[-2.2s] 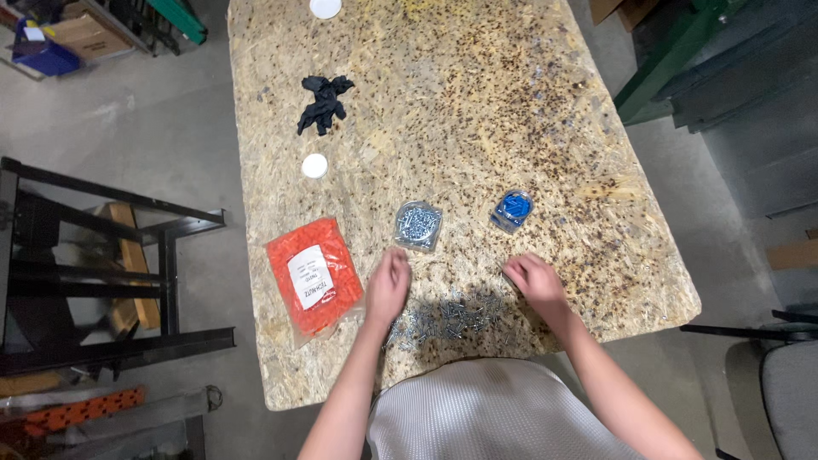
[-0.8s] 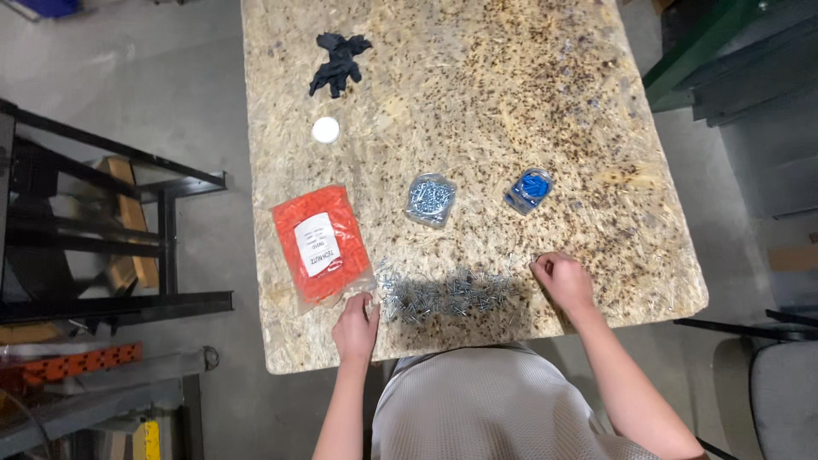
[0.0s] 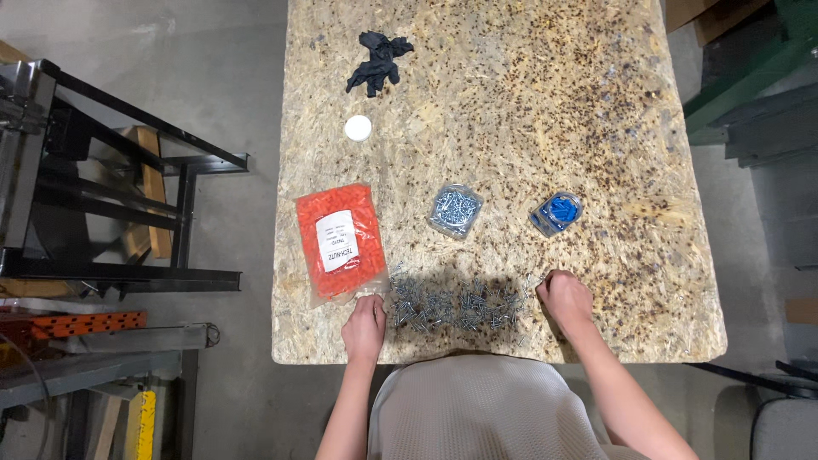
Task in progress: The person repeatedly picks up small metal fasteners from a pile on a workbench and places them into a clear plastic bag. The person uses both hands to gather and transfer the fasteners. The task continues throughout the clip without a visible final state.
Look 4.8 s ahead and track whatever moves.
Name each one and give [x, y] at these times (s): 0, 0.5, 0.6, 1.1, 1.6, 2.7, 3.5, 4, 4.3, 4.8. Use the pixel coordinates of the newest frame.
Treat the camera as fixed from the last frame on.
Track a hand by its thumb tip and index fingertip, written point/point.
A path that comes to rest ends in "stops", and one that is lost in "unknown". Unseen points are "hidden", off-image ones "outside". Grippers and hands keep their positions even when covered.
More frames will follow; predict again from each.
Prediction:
left hand: [379, 307]/[382, 305] [377, 302]/[377, 305] [377, 311]/[378, 308] [416, 247]/[419, 253] [449, 216]/[445, 208] [388, 355]/[384, 337] [387, 373]/[388, 354] [401, 369]/[405, 355] [407, 360]/[409, 346] [389, 349]/[390, 338]
right hand: [543, 289]/[547, 293] [495, 240]/[493, 244] [476, 222]/[472, 227] [483, 237]/[481, 228] [550, 296]/[542, 284] [515, 296]/[524, 307] [471, 219]/[465, 214] [522, 305]/[526, 320] [526, 309]/[532, 322] [469, 212]/[466, 222]

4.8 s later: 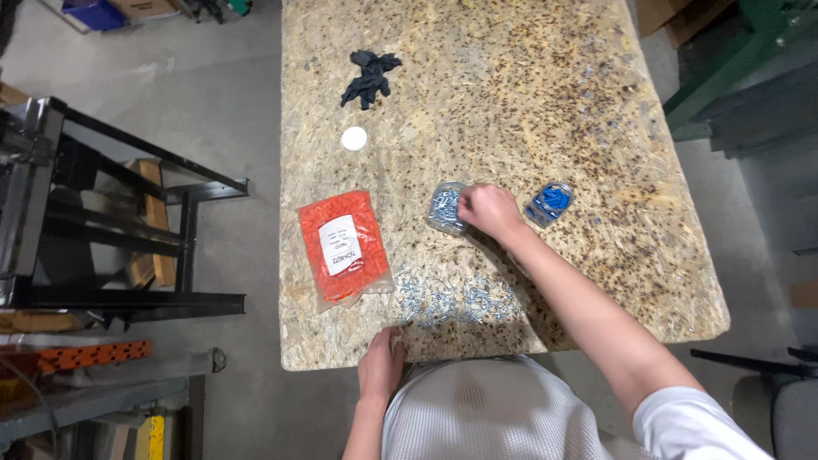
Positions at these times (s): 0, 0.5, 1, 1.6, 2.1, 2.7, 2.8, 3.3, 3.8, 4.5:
left hand: [397, 345]/[397, 335] [387, 329]/[387, 323] [399, 312]/[398, 309] [420, 259]/[418, 257] [449, 214]/[452, 210] [398, 260]/[397, 254] [381, 270]/[375, 260] [371, 284]/[361, 267] [363, 277]/[356, 263] [379, 294]/[379, 282]
right hand: [465, 204]/[463, 214] [468, 217]/[463, 216] [554, 283]/[549, 274] [545, 279]/[546, 283] [548, 275]/[549, 275] [519, 234]/[519, 232] [505, 219]/[507, 218] [470, 206]/[470, 208] [485, 228]/[480, 225] [519, 281]/[509, 274]

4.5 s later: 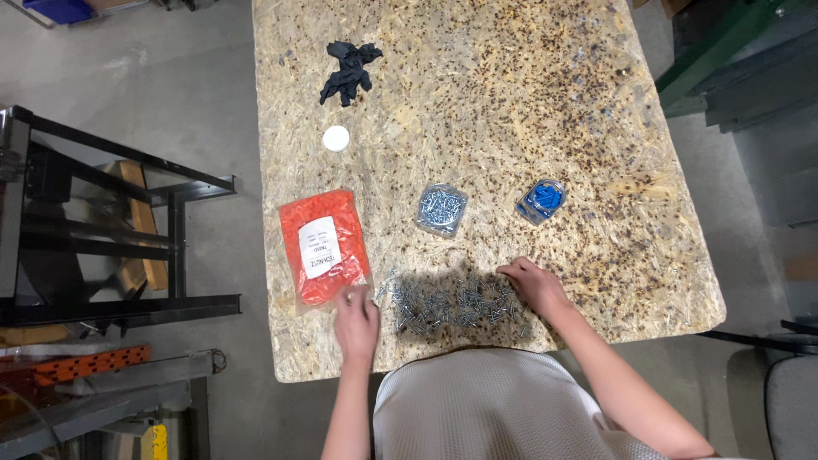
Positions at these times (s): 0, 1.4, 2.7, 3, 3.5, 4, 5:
left hand: [369, 302]/[368, 289] [398, 332]/[389, 327] [402, 253]/[397, 254] [431, 213]/[429, 213] [415, 220]/[412, 217] [394, 325]/[392, 319] [391, 300]/[388, 301]
right hand: [512, 282]/[502, 275] [455, 208]/[451, 204] [524, 271]/[524, 272] [523, 277]/[522, 277] [512, 258]/[509, 250] [453, 202]/[445, 183] [550, 288]/[550, 274]

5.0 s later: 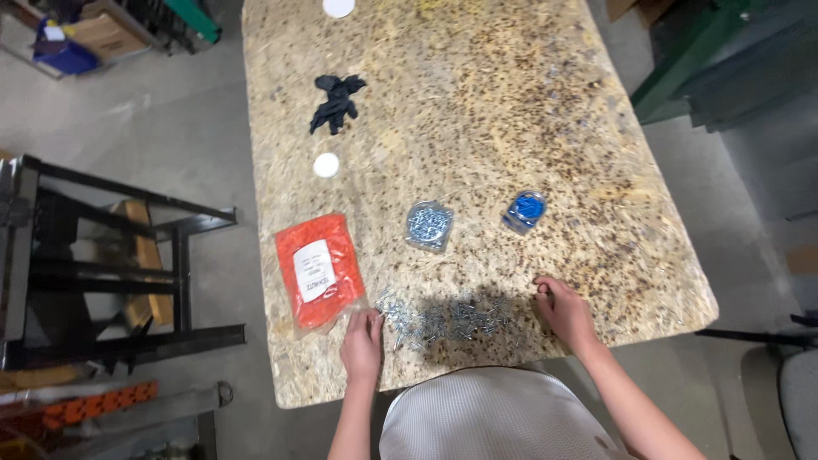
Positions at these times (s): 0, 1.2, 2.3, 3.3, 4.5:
left hand: [381, 318]/[380, 319] [393, 297]/[395, 289] [390, 344]/[383, 343] [367, 288]/[367, 288] [381, 333]/[381, 336]
right hand: [538, 297]/[536, 283] [502, 293]/[507, 289] [510, 282]/[504, 271] [501, 296]/[499, 290] [428, 218]/[426, 217]

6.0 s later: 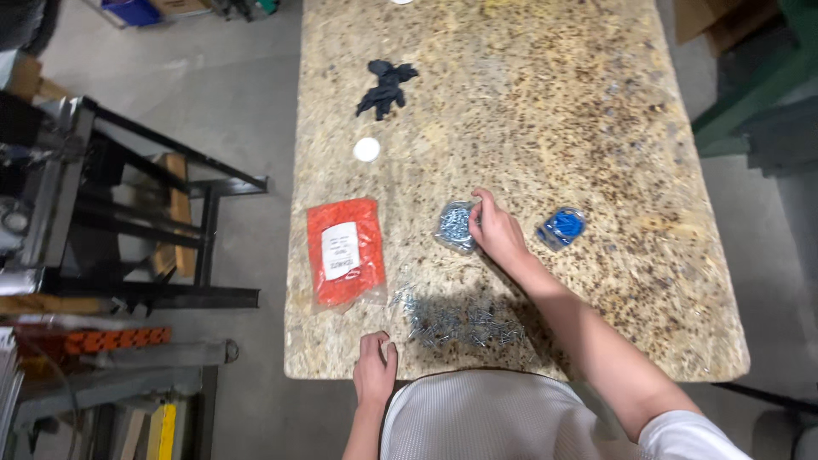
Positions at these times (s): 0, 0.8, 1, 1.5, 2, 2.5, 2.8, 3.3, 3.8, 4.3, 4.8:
left hand: [390, 346]/[388, 340] [407, 345]/[397, 326] [404, 343]/[395, 326] [391, 351]/[384, 334] [388, 336]/[386, 325] [396, 307]/[392, 305] [389, 306]/[389, 303] [431, 261]/[423, 265] [452, 224]/[446, 223] [453, 226]/[453, 222] [417, 328]/[415, 337]
right hand: [472, 221]/[476, 193] [479, 343]/[484, 339] [484, 342]/[490, 344] [479, 248]/[478, 259] [472, 227]/[466, 216] [499, 303]/[493, 291] [499, 304]/[494, 292] [510, 309]/[508, 294] [521, 304]/[516, 286] [518, 302]/[515, 283] [513, 317]/[513, 307]

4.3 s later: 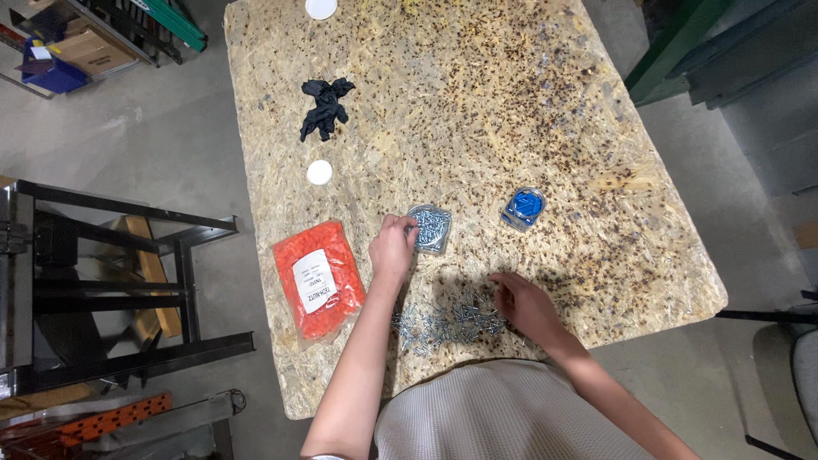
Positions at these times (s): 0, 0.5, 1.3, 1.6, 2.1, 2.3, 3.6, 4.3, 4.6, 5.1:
left hand: [419, 232]/[418, 228] [407, 340]/[407, 349] [392, 395]/[397, 390] [394, 392]/[400, 391] [394, 370]/[391, 362] [402, 363]/[397, 358] [414, 248]/[414, 241] [415, 333]/[419, 331] [407, 344]/[413, 340] [392, 345]/[390, 335]
right hand: [498, 293]/[491, 274] [499, 305]/[497, 295] [476, 288]/[471, 291] [438, 227]/[432, 221] [477, 295]/[471, 293] [487, 328]/[480, 321] [507, 320]/[501, 313] [480, 309]/[476, 301] [470, 303]/[468, 297] [439, 238]/[442, 249]

